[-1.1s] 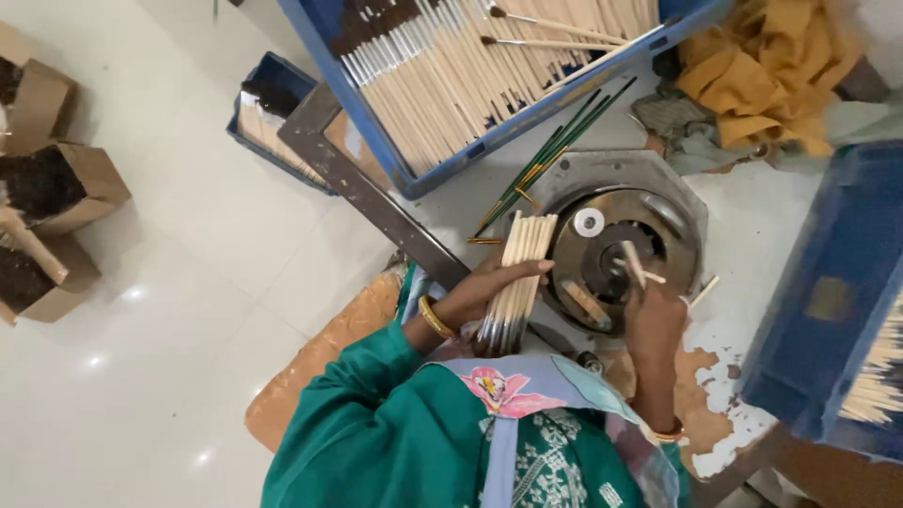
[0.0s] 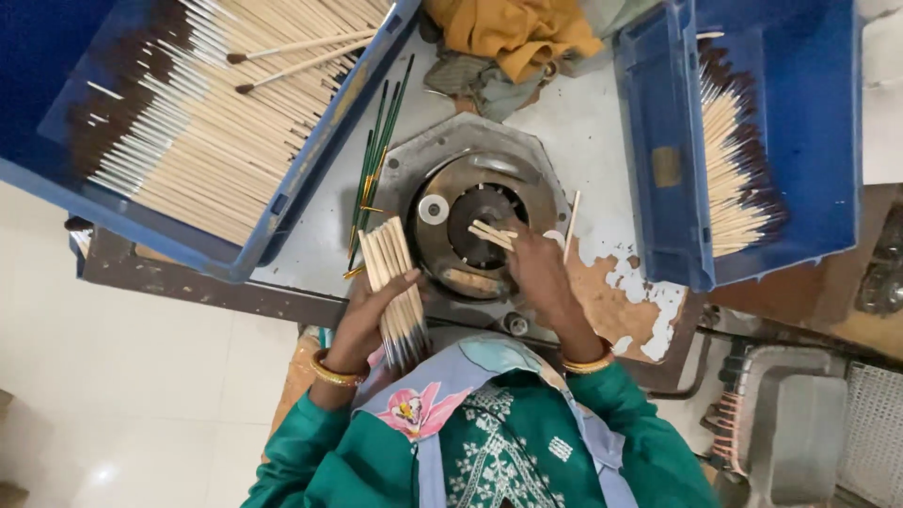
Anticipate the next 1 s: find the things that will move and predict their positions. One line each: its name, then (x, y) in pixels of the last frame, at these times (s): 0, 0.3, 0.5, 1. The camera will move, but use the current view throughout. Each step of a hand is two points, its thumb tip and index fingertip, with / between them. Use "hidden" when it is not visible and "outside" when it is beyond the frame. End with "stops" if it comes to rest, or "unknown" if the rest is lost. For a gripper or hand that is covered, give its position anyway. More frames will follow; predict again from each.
small bunch of wooden paintbrushes: (497, 236) (497, 229) (495, 225) (499, 272)
left hand: (413, 276)/(410, 265) (402, 272)/(402, 265) (404, 280)/(400, 266) (424, 294)/(421, 270)
right hand: (518, 245)/(515, 225) (500, 237)/(505, 221) (499, 236)/(504, 217) (515, 274)/(505, 262)

